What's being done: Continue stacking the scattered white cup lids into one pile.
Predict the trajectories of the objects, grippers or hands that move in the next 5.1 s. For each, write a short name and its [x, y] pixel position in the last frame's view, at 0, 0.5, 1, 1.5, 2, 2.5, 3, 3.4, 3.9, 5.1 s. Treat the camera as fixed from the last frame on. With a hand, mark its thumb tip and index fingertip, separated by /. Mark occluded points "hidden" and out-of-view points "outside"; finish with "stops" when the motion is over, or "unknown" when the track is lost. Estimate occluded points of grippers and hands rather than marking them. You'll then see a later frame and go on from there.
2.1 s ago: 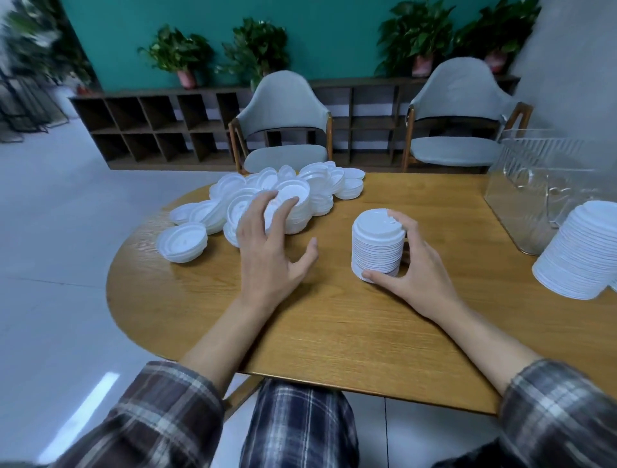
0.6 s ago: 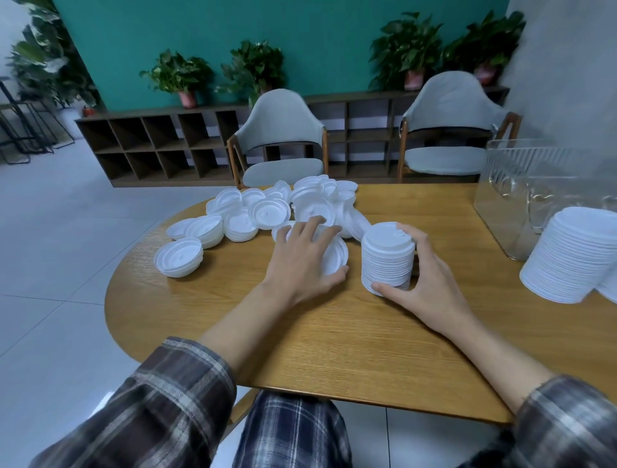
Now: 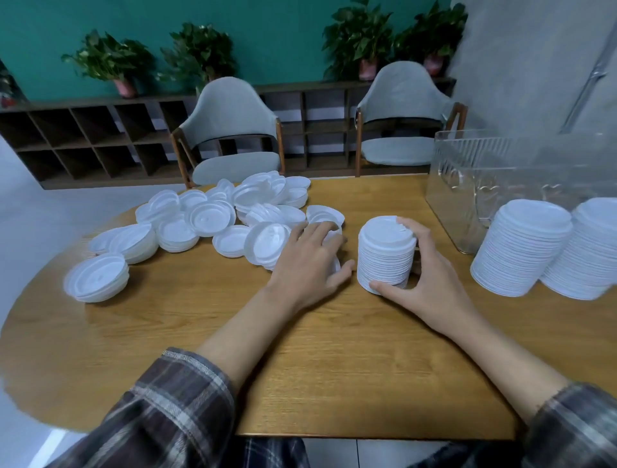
stack of white cup lids: [386, 255] [383, 252] [383, 253] [376, 260] [366, 265] [369, 262] [386, 254] [385, 254] [369, 267] [370, 263]
white cup lid: hidden [323, 268] [323, 252] [334, 221] [368, 240] [371, 240] [389, 232] [389, 232] hidden hidden
white cup lid: hidden hidden hidden [323, 255] [323, 255] [323, 255] [326, 253] [338, 228] [360, 234] [371, 241]
left hand: [350, 262]/[338, 245] [349, 286]/[340, 255] [327, 245]/[335, 235] [317, 225]/[319, 204] [374, 253]/[367, 220] [357, 250]/[354, 221] [329, 267]/[340, 254] [329, 235]/[326, 214] [332, 224]/[337, 221] [377, 257]/[362, 222]
right hand: [371, 287]/[394, 221] [368, 277]/[395, 224] [374, 265]/[396, 224] [368, 266]/[390, 220] [361, 274]/[382, 216] [360, 282]/[379, 228] [371, 271]/[397, 221] [375, 259]/[398, 221] [364, 271]/[387, 211] [357, 288]/[378, 227]

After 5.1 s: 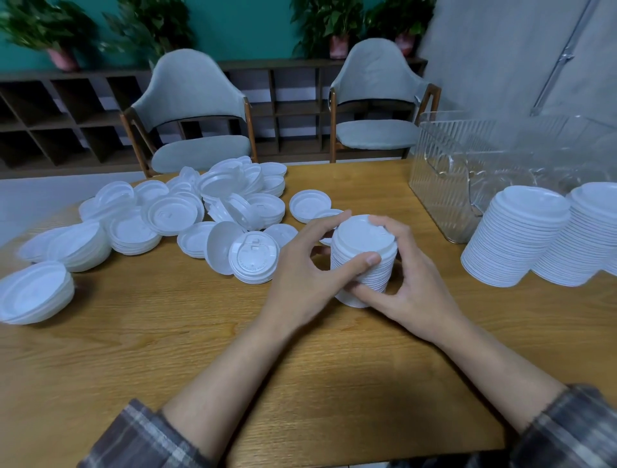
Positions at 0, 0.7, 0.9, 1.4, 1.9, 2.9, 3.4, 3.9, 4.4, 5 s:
stack of white cup lids: [362, 262] [398, 239] [396, 239] [383, 247] [367, 261] [368, 256] [372, 254] [377, 250] [377, 251] [372, 259]
white cup lid: [364, 237] [404, 215] [402, 213] [387, 223] hidden hidden hidden hidden hidden hidden
white cup lid: [330, 225] [336, 224] [339, 234] [328, 209] [356, 222] [373, 227] [375, 226] [384, 223] [386, 222] hidden
white cup lid: [281, 237] [281, 237] [281, 237] [281, 237] [281, 237] [281, 237] [281, 237] [285, 241] [299, 239] [371, 220]
left hand: [371, 255]/[351, 215] [335, 252]/[342, 239] [330, 252]/[341, 233] [306, 215]/[309, 196] [328, 216]/[338, 205] [378, 246]/[358, 195] [350, 228]/[348, 206] [302, 249]/[288, 235] [311, 248]/[299, 217] [362, 237]/[351, 198]
right hand: [349, 290]/[369, 220] [377, 257]/[411, 204] [376, 256]/[408, 204] [373, 256]/[400, 200] [360, 264]/[376, 211] [366, 266]/[380, 212] [355, 277]/[382, 212] [359, 274]/[388, 209] [359, 274]/[387, 210] [365, 260]/[395, 198]

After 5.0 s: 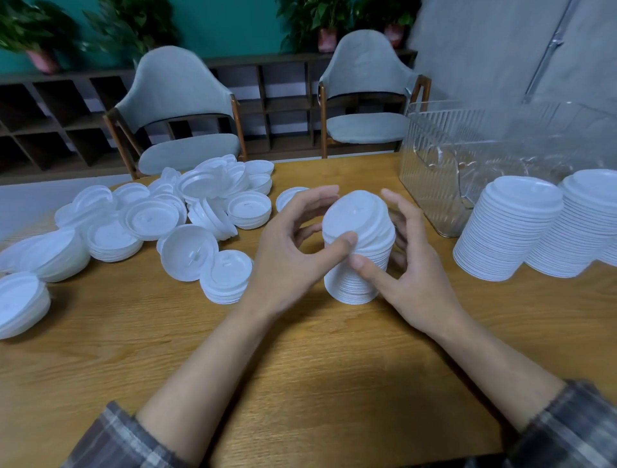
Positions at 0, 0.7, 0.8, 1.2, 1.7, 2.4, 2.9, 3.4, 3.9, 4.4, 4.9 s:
stack of white cup lids: [359, 259] [357, 253] [356, 254] [356, 252] [383, 232] [383, 233] [381, 238] [366, 252] stops
white cup lid: [355, 218] [358, 224] [357, 226] [356, 223] [389, 203] [388, 203] [384, 208] [378, 219] [376, 223] hidden hidden
white cup lid: [295, 201] [295, 201] [295, 201] [295, 201] [295, 201] [300, 214] [307, 200] [344, 218] [347, 211] [350, 217] [363, 221]
left hand: [347, 236]/[335, 195] [363, 239]/[349, 198] [360, 242]/[346, 200] [347, 233]/[347, 201] [311, 239]/[308, 205] [297, 232]/[309, 220] [299, 208]/[297, 187] [319, 201]/[328, 187] [357, 230]/[348, 180] [374, 228]/[338, 172] [362, 237]/[348, 183]
right hand: [351, 260]/[381, 194] [352, 263]/[371, 209] [350, 266]/[370, 209] [339, 287]/[369, 207] [358, 257]/[401, 190] [359, 257]/[404, 190] [360, 251]/[399, 196] [361, 253]/[383, 197] [360, 255]/[381, 195] stops

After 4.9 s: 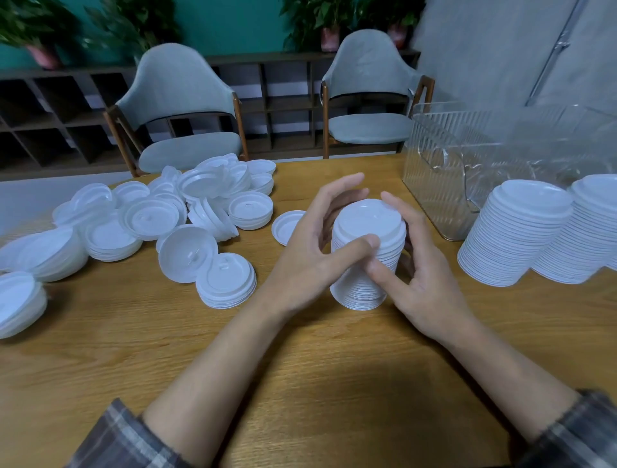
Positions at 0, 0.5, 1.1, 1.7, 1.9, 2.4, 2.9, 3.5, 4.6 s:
stack of white cup lids: [366, 255] [365, 257] [373, 252] [373, 251] [370, 255] [368, 250] [368, 251] [366, 253] [308, 247]
white cup lid: [292, 228] [292, 228] [296, 230] [328, 187] [357, 208] [374, 217] [374, 219] [370, 225] [280, 225]
left hand: [367, 240]/[353, 184] [363, 233]/[358, 192] [302, 243]/[300, 245] [299, 192]/[309, 183] [326, 197]/[329, 180] [378, 224]/[364, 196] [386, 227]/[363, 194] [382, 236]/[361, 201] [249, 283]/[235, 265]
right hand: [363, 261]/[383, 199] [351, 276]/[376, 211] [358, 270]/[385, 208] [371, 248]/[387, 206] [368, 253]/[395, 191] [366, 256]/[389, 198] [367, 259]/[388, 200] [347, 294]/[382, 204] [292, 291]/[320, 196]

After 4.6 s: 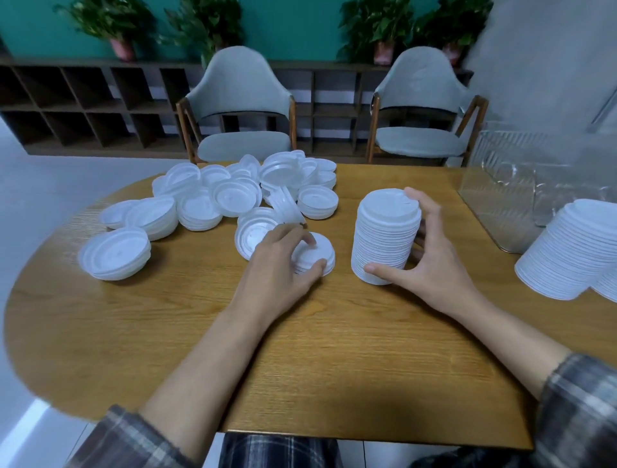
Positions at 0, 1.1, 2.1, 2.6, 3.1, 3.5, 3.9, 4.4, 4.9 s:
white cup lid: [310, 250] [330, 234] [395, 203] [396, 205] [401, 205] [401, 205] hidden hidden hidden
white cup lid: hidden hidden hidden [334, 244] [327, 243] [362, 190] [394, 201] [397, 205] [400, 204]
left hand: [323, 263]/[312, 246] [338, 248]/[320, 205] [394, 217]/[379, 171] [377, 214]/[363, 175] [347, 248]/[331, 224] [348, 195]/[341, 169] [377, 217]/[367, 185] [393, 214]/[374, 178] [381, 207]/[371, 180]
right hand: [367, 273]/[402, 193] [375, 257]/[405, 195] [389, 233]/[415, 179] [376, 254]/[399, 195] [381, 252]/[405, 194] [394, 236]/[406, 194] [390, 235]/[413, 183] [389, 237]/[401, 188] [375, 256]/[403, 194]

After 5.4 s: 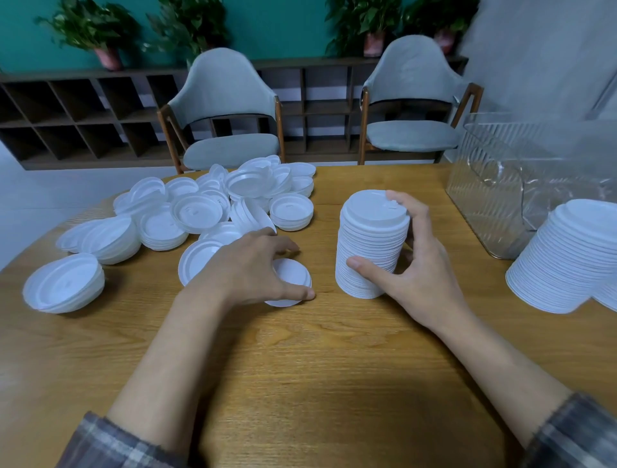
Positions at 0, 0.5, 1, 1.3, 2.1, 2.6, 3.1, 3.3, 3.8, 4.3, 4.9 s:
stack of white cup lids: [371, 244] [372, 244] [357, 256] [351, 259] [350, 254] [350, 255] [348, 257] [347, 258] [346, 259] [359, 262] [564, 315]
white cup lid: [285, 282] [315, 215] [343, 215] [347, 219] [351, 219] [350, 219] [349, 222] [348, 225] [344, 227] [358, 233] outside
left hand: [316, 295]/[301, 252] [329, 241]/[312, 193] [346, 233]/[347, 188] [351, 237]/[338, 181] [353, 231]/[338, 182] [361, 232]/[346, 183] [364, 234]/[352, 188] [361, 240]/[353, 197] [354, 242]/[348, 210] [307, 213]/[335, 211] [453, 314]/[458, 296]
right hand: [353, 266]/[387, 197] [362, 249]/[389, 196] [356, 253]/[380, 193] [351, 257]/[379, 188] [350, 258]/[370, 196] [347, 260]/[371, 199] [349, 262]/[363, 200] [346, 267]/[362, 206] [326, 321]/[370, 208] [339, 319]/[382, 214] [515, 372]/outside

